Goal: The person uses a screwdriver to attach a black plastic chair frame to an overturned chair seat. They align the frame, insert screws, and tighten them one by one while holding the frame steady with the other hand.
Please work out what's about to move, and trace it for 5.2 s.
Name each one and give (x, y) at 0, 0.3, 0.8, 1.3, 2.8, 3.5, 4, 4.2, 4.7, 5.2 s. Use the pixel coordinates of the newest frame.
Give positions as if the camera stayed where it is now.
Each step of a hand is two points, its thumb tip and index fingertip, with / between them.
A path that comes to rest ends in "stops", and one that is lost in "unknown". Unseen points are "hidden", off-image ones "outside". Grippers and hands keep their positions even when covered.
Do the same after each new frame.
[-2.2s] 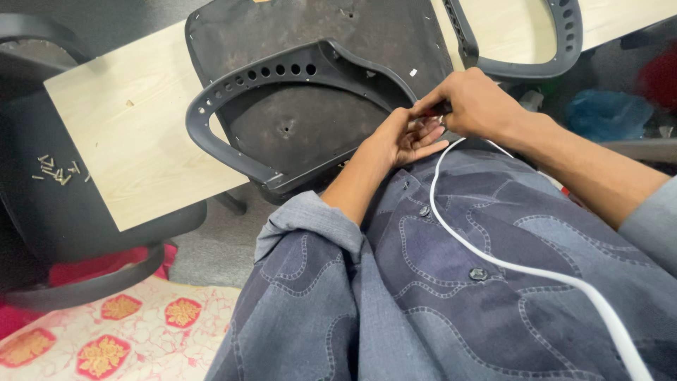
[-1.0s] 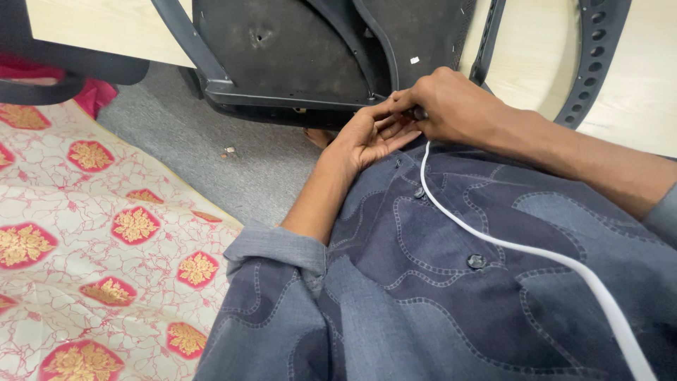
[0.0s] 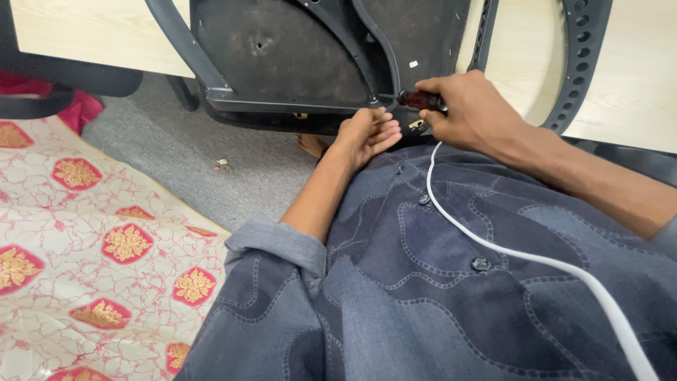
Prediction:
red and black screwdriver: (415, 101) (426, 98) (418, 94) (408, 97) (404, 94) (407, 94) (410, 97) (411, 94) (413, 94) (430, 92)
left hand: (383, 109)/(392, 118) (362, 116)/(358, 109) (366, 111)/(357, 104) (367, 111)/(358, 103) (371, 111)/(363, 105) (371, 112)/(362, 106) (372, 112)/(364, 105) (371, 113)/(364, 105) (371, 113)/(364, 104) (377, 111)/(372, 90)
right hand: (425, 113)/(418, 83) (432, 106)/(433, 82) (425, 103)/(424, 77) (418, 108)/(408, 91) (405, 99)/(404, 83) (412, 101)/(400, 87) (411, 98)/(409, 77) (418, 101)/(404, 72) (415, 97)/(413, 74) (437, 97)/(429, 78)

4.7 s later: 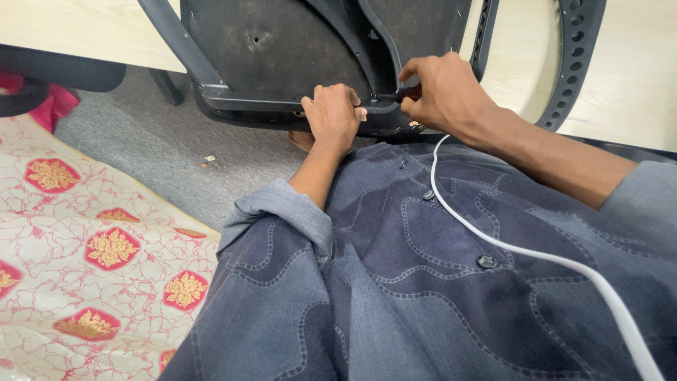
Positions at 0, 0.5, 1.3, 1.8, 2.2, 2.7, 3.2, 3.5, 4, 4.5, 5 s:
red and black screwdriver: (407, 94) (425, 92) (434, 94) (435, 91) (436, 91) (435, 90) (429, 81) (426, 86) (402, 82) (398, 83) (375, 90)
black plastic armrest frame: (345, 25) (341, 25) (335, 16) (335, 16) (339, 15) (334, 16) (372, 66) (372, 97) (374, 91) (376, 90) (377, 82)
small screw: (377, 99) (369, 96) (319, 85) (327, 65) stops
left hand: (363, 113)/(356, 104) (369, 111)/(364, 89) (318, 81)/(316, 77) (324, 80)/(317, 84) (321, 104)/(328, 130) (311, 109)/(309, 114) (282, 108)/(278, 105) (266, 100)/(268, 85) (273, 105)/(260, 72) (280, 131)/(262, 107) (294, 124)/(287, 99)
right hand: (410, 97)/(407, 73) (432, 98)/(424, 78) (442, 102)/(437, 82) (442, 98)/(437, 79) (444, 98)/(441, 76) (442, 98)/(437, 77) (440, 89)/(432, 68) (431, 93)/(424, 73) (403, 89)/(398, 69) (397, 92)/(393, 71) (405, 95)/(379, 94)

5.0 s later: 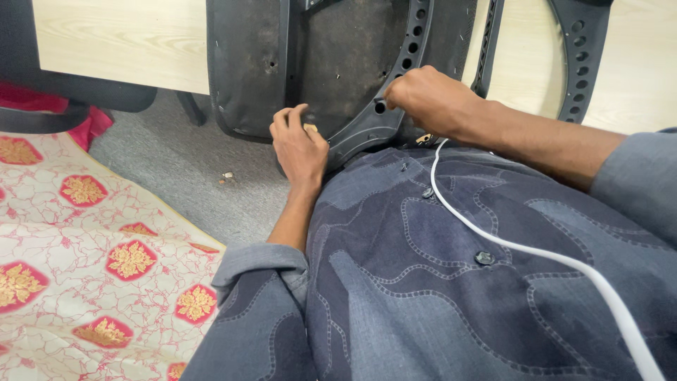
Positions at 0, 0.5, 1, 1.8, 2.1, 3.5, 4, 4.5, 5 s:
red and black screwdriver: (385, 99) (388, 106) (390, 102) (411, 97) (398, 106) (384, 118) (378, 121) (372, 113) (411, 98)
black plastic armrest frame: (387, 93) (405, 70) (389, 88) (392, 87) (393, 86) (395, 82) (389, 77) (382, 77) (381, 87)
left hand: (309, 132)/(303, 109) (373, 97)/(389, 112) (382, 112)/(392, 118) (383, 110)/(401, 117) (384, 109)/(399, 118) (374, 106)/(395, 111) (365, 104)/(379, 109) (363, 95)/(378, 110) (385, 105)/(396, 110)
right hand: (413, 103)/(389, 102) (383, 115)/(374, 98) (400, 108)/(406, 109) (405, 97)/(414, 95) (403, 115)/(392, 105) (386, 130)/(383, 114) (392, 122)/(367, 115) (403, 118)/(371, 115) (405, 107)/(403, 82)

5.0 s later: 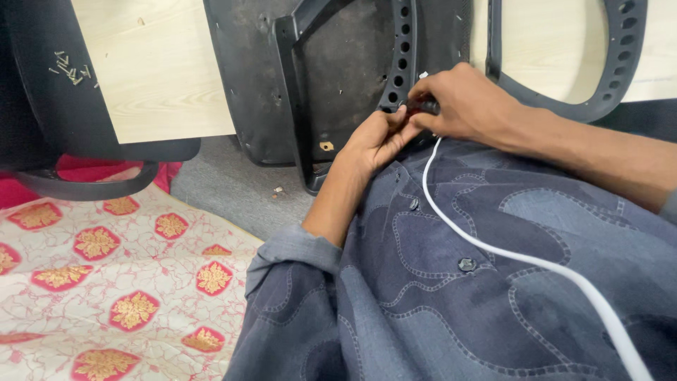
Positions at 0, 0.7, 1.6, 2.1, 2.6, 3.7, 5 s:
red and black screwdriver: (421, 107) (427, 112) (428, 107) (425, 111) (421, 104) (420, 109) (390, 128)
black plastic armrest frame: (396, 89) (408, 79) (404, 86) (401, 85) (399, 90) (400, 90) (393, 100)
left hand: (405, 106)/(418, 107) (408, 95)/(417, 112) (411, 98)/(422, 105) (407, 96)/(419, 109) (389, 115)/(393, 127) (384, 130)/(383, 118) (378, 129)/(370, 119)
right hand: (416, 118)/(410, 92) (424, 125)/(399, 106) (423, 118)/(420, 89) (425, 127)/(409, 100) (427, 114)/(412, 97) (411, 116)/(413, 103) (374, 139)/(387, 119)

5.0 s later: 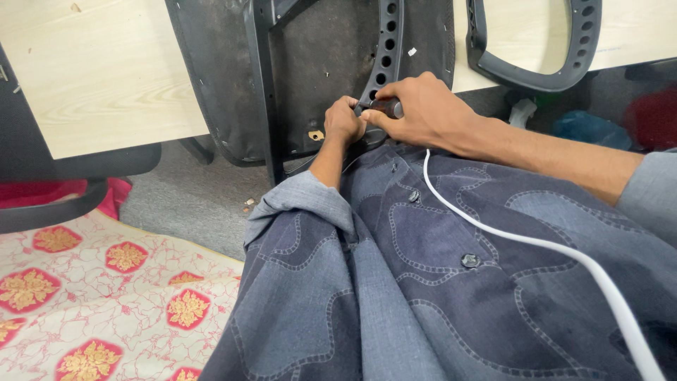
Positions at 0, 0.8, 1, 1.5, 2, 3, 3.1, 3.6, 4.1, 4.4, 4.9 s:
black plastic armrest frame: (379, 87) (378, 88) (377, 87) (377, 88) (380, 83) (379, 85) (379, 86) (379, 86) (380, 82) (381, 81) (383, 73)
right hand: (369, 118)/(380, 99) (380, 119)/(384, 106) (403, 124)/(374, 115) (370, 115)/(383, 100) (376, 131)/(370, 102) (377, 113)/(385, 98) (385, 117)/(383, 99) (374, 118)/(384, 99) (395, 119)/(376, 103) (377, 106)/(389, 95) (384, 110)/(378, 81)

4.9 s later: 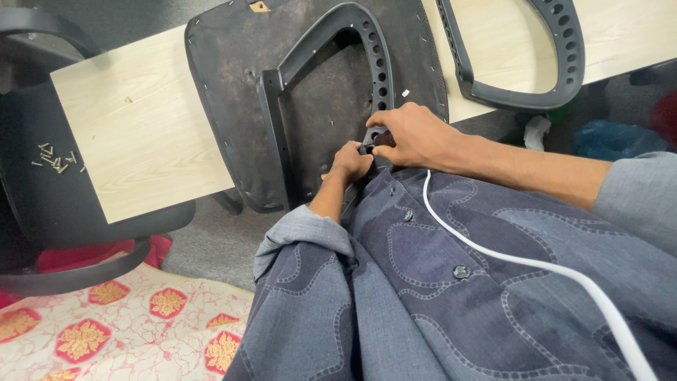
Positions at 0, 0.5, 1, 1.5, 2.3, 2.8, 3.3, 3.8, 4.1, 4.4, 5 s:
red and black screwdriver: (383, 140) (383, 140) (381, 139) (382, 137) (385, 136) (390, 138) (391, 134) (388, 130) (393, 124) (391, 127) (401, 121)
black plastic armrest frame: (381, 109) (382, 110) (381, 111) (381, 110) (382, 111) (380, 117) (372, 129) stops
small screw: hidden hidden hidden hidden hidden hidden hidden (353, 144) (352, 141) (349, 141) (322, 137)
left hand: (371, 159)/(363, 151) (373, 159)/(363, 151) (370, 160)/(362, 151) (370, 160)/(362, 152) (374, 162)/(353, 141) (375, 161)/(354, 139) (357, 157)/(345, 137) (356, 154)/(348, 141) (355, 153)/(344, 139) (359, 144)/(352, 132) (322, 134)/(315, 131)
right hand: (380, 149)/(372, 124) (387, 147)/(370, 124) (380, 146)/(378, 132) (370, 147)/(376, 131) (374, 144)/(387, 133) (395, 146)/(380, 135) (385, 140)/(385, 124) (392, 134)/(383, 120) (397, 132)/(390, 114) (392, 135)/(385, 116) (404, 131)/(398, 110)

